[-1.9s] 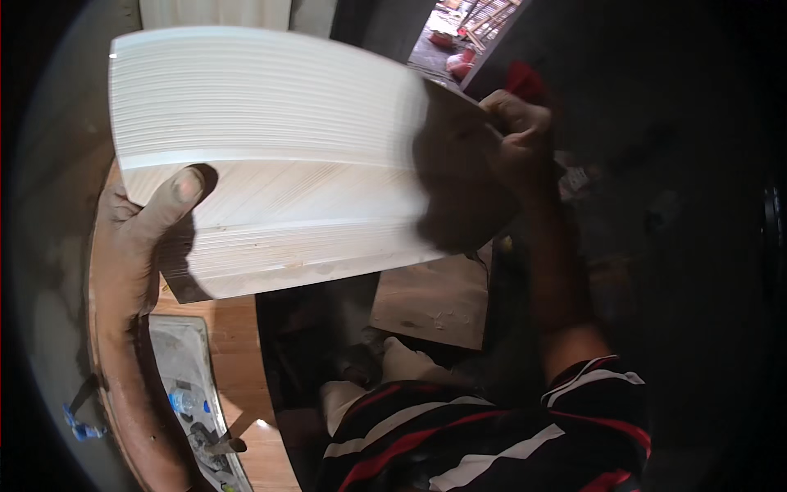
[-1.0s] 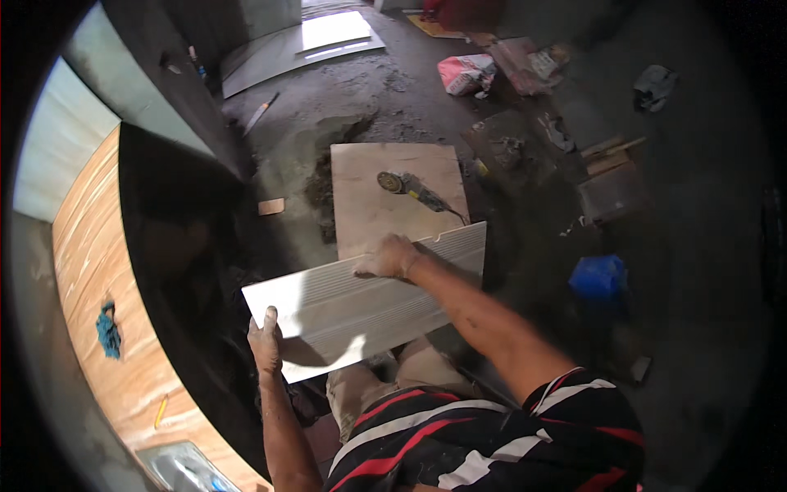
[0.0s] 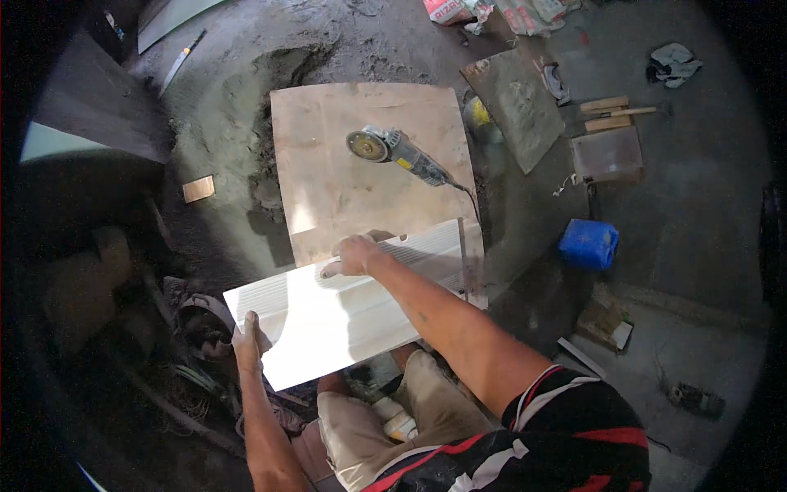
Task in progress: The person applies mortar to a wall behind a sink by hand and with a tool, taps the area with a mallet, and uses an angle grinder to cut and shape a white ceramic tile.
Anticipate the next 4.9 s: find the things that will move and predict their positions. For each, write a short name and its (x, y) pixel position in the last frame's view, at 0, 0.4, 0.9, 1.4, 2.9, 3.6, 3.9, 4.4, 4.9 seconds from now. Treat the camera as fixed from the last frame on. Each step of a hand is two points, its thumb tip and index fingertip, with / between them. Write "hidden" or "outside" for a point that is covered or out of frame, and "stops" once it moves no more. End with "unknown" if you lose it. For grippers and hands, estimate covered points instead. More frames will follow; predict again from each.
white ribbed ceramic tile: (350, 305) (357, 293) (362, 285) (369, 283) (343, 364) (343, 364) (343, 364) hidden hidden
left hand: (248, 312)/(254, 313) (262, 294)/(267, 296) (266, 280)/(269, 285) (276, 279)/(280, 286) unknown
right hand: (323, 276)/(340, 259) (334, 260)/(351, 245) (339, 246)/(352, 226) (352, 245)/(362, 233) outside outside outside unknown

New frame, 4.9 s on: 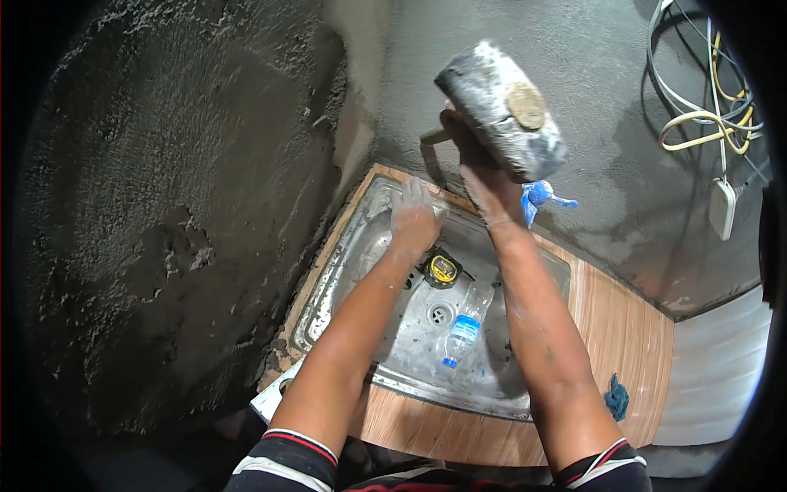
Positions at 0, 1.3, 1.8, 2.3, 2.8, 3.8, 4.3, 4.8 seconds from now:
rubber mallet with wooden handle: (489, 121) (463, 156) (465, 163) (536, 149) (516, 174) (492, 192) (680, 268) (581, 354)
left hand: (447, 209)/(423, 182) (440, 215)/(430, 200) (439, 218)/(428, 205) (446, 218)/(421, 190) (426, 213)/(413, 176) (424, 218)/(416, 179) (407, 216)/(401, 172) (396, 213)/(388, 174)
right hand: (445, 143)/(444, 108) (425, 161)/(427, 146) (432, 158)/(431, 151) (481, 135)/(477, 129) (465, 185)/(474, 159) (492, 189)/(478, 166) (537, 283)/(541, 255) (535, 345)/(544, 336)

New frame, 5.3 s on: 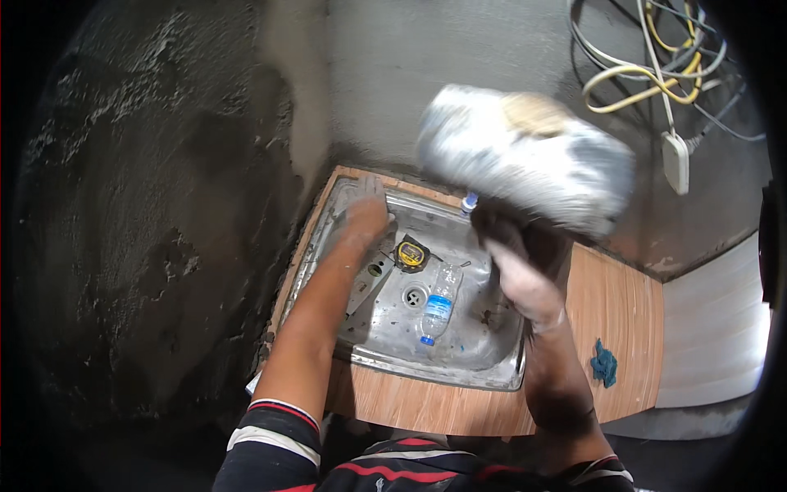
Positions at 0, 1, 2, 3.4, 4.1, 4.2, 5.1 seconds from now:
rubber mallet with wooden handle: (523, 172) (411, 154) (510, 192) (463, 208) (449, 186) (445, 183) (509, 318)
left hand: (393, 221)/(376, 184) (395, 209)/(384, 190) (400, 204)/(367, 175) (394, 208)/(378, 172) (394, 207)/(379, 175) (393, 207)/(379, 173) (439, 334)/(436, 296)
right hand: (473, 230)/(471, 206) (377, 157)/(375, 148) (459, 177)/(463, 161) (428, 199)/(435, 181) (415, 177)/(418, 168) (413, 176)/(415, 167) (489, 318)/(493, 316)

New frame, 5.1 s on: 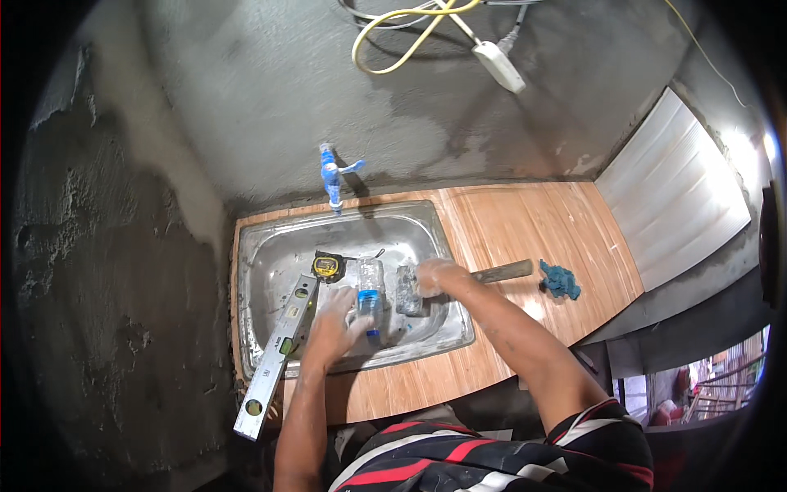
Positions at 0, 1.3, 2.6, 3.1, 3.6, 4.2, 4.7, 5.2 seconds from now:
white ribbed ceramic tile: (494, 435) (494, 435) (494, 435) outside outside outside outside outside
rubber mallet with wooden handle: (443, 282) (449, 316) stops
left hand: (370, 322)/(355, 292) (387, 347)/(373, 325) (370, 329)/(368, 308) (383, 385)/(379, 363) (379, 480)/(375, 467) (337, 484)/(331, 474) (347, 477)/(343, 472) (334, 468)/(330, 465)
right hand: (423, 290)/(427, 286) (421, 438)/(425, 428) outside outside outside outside outside outside

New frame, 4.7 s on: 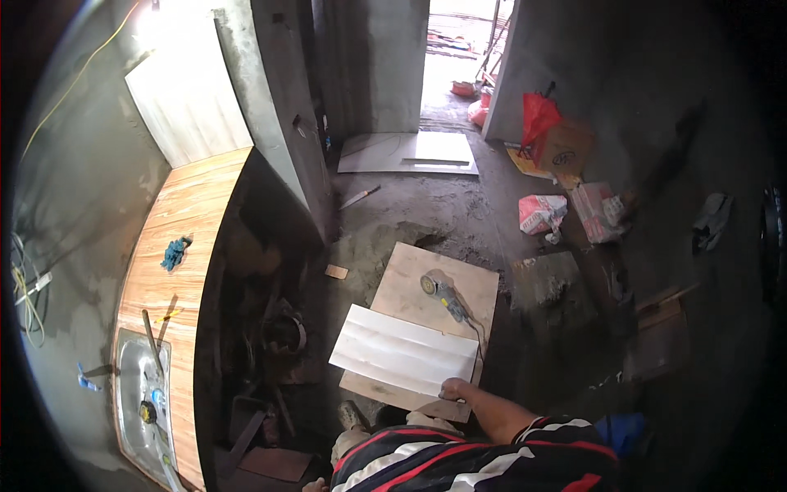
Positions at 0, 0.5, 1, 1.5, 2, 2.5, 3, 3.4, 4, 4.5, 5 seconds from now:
left hand: (331, 474)/(328, 475) (333, 478)/(330, 480) (329, 488)/outside (339, 484)/(335, 482) (334, 484)/(333, 482) (339, 485)/(338, 486) (349, 476)/(360, 482) (348, 482)/(346, 486) stops
right hand: (441, 396)/(446, 395) (444, 396)/(447, 395) (441, 395)/(445, 394) (439, 397)/(445, 395) (445, 398)/(450, 395) (443, 395)/(449, 395) (438, 393)/(444, 394) (427, 384)/(431, 384) (438, 386)/(443, 389) stops

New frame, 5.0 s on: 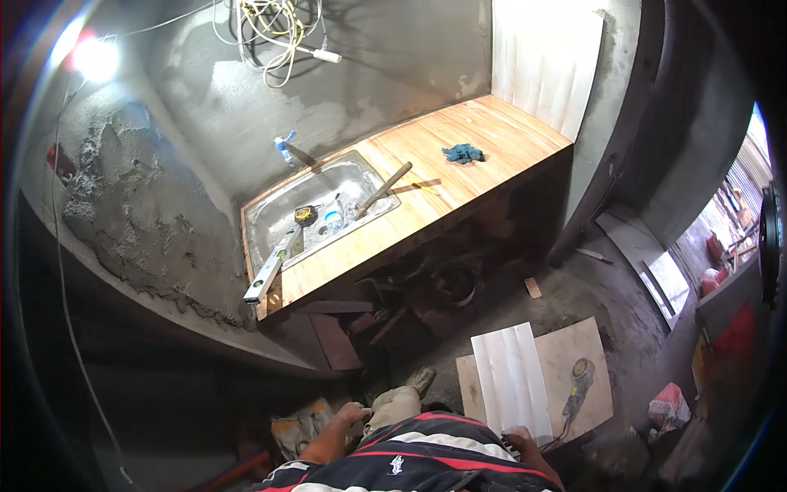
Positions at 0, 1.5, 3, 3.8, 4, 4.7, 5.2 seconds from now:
right hand: (499, 434)/(500, 438) (497, 435)/(498, 439) (498, 433)/(496, 438) (495, 433)/(496, 437) (496, 433)/(495, 438) (495, 437)/(496, 441) (482, 451)/(482, 453)

